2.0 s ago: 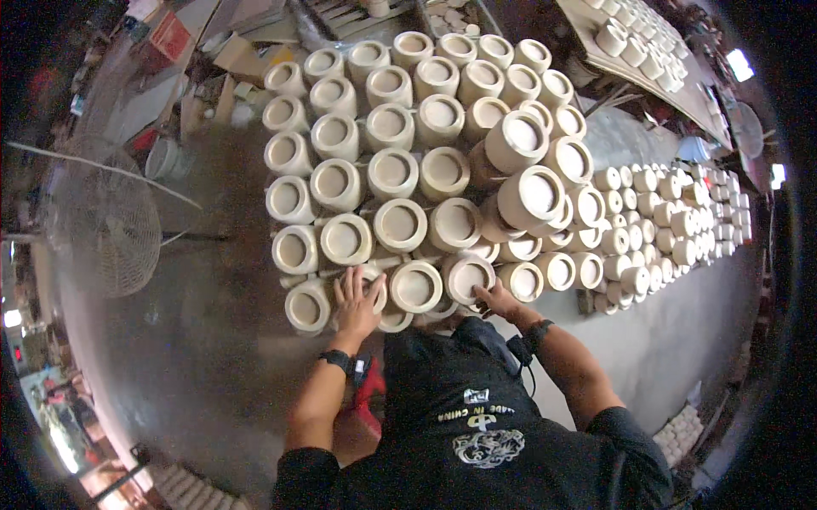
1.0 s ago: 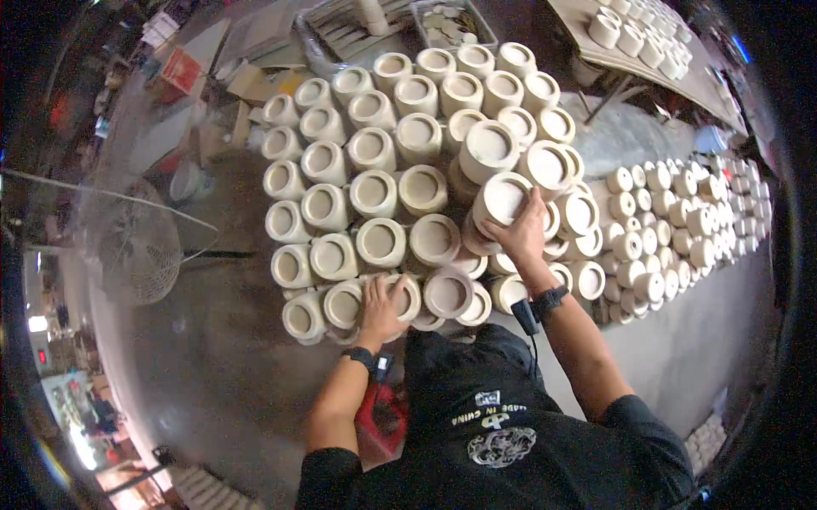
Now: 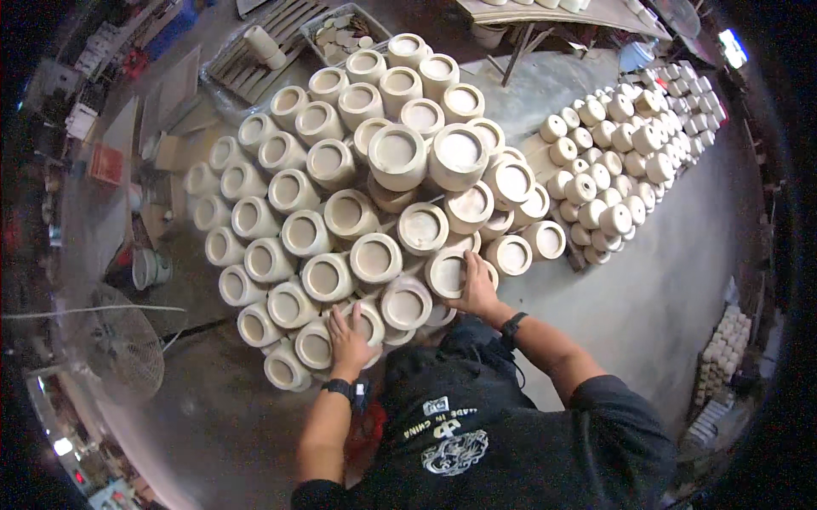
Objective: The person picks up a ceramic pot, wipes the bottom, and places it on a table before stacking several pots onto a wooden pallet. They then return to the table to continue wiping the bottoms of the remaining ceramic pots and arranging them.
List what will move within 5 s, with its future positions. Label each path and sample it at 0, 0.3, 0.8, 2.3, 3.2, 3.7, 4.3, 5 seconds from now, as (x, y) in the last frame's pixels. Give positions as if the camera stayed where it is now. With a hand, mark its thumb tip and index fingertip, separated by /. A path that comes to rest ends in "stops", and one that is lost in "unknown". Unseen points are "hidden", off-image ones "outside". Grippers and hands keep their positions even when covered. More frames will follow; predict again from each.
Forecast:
cream ceramic pot: (458, 156) (458, 156) (467, 161) (496, 254) stops
cream ceramic pot: (397, 157) (397, 157) (397, 157) (556, 248) (524, 236) hidden hidden (548, 243)
left hand: (379, 346)/(356, 303) (377, 347)/(352, 304) (387, 229)/(358, 181) (537, 286)/(564, 243) (464, 291)/(466, 260) (423, 309)/(418, 304) (414, 349)/(411, 351) (510, 341)/(500, 339)
right hand: (449, 301)/(469, 250) (455, 278)/(478, 223) (459, 198)/(472, 139) (555, 267)/(554, 254) (528, 242)/(532, 241) (515, 275)/(507, 272) (478, 277)/(472, 257) (573, 353)/(567, 357)

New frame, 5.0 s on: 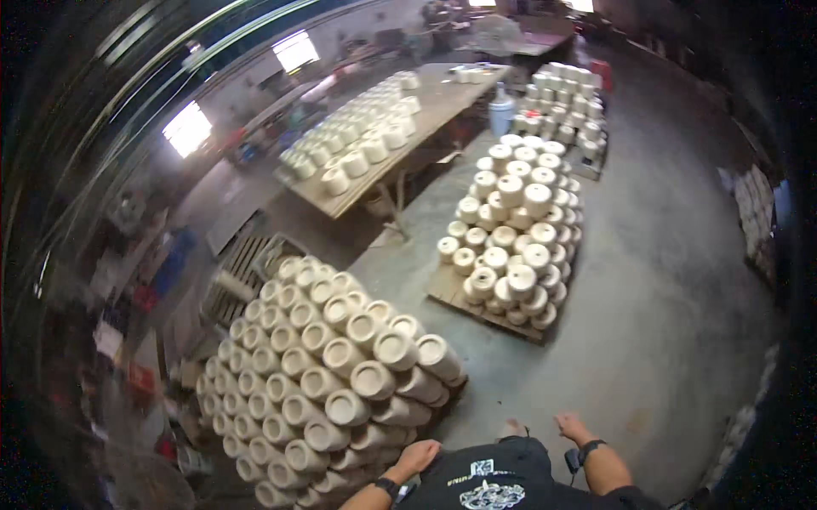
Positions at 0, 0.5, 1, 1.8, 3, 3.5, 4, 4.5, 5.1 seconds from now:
left hand: (440, 446)/(439, 448) (493, 391)/(480, 393) (567, 339)/(554, 342) (594, 295)/(590, 299) (583, 175)/(581, 178) (534, 147)/(534, 150) (496, 143)/(496, 149) (456, 153)/(453, 159) (410, 152)/(398, 160)
right hand: (556, 422)/(557, 428) (596, 460)/(588, 469) (644, 426)/(641, 431) (696, 274)/(695, 277) (600, 145)/(601, 148) (592, 148)/(593, 151) (511, 136)/(512, 137) (436, 123)/(436, 126) (409, 131)/(407, 129)

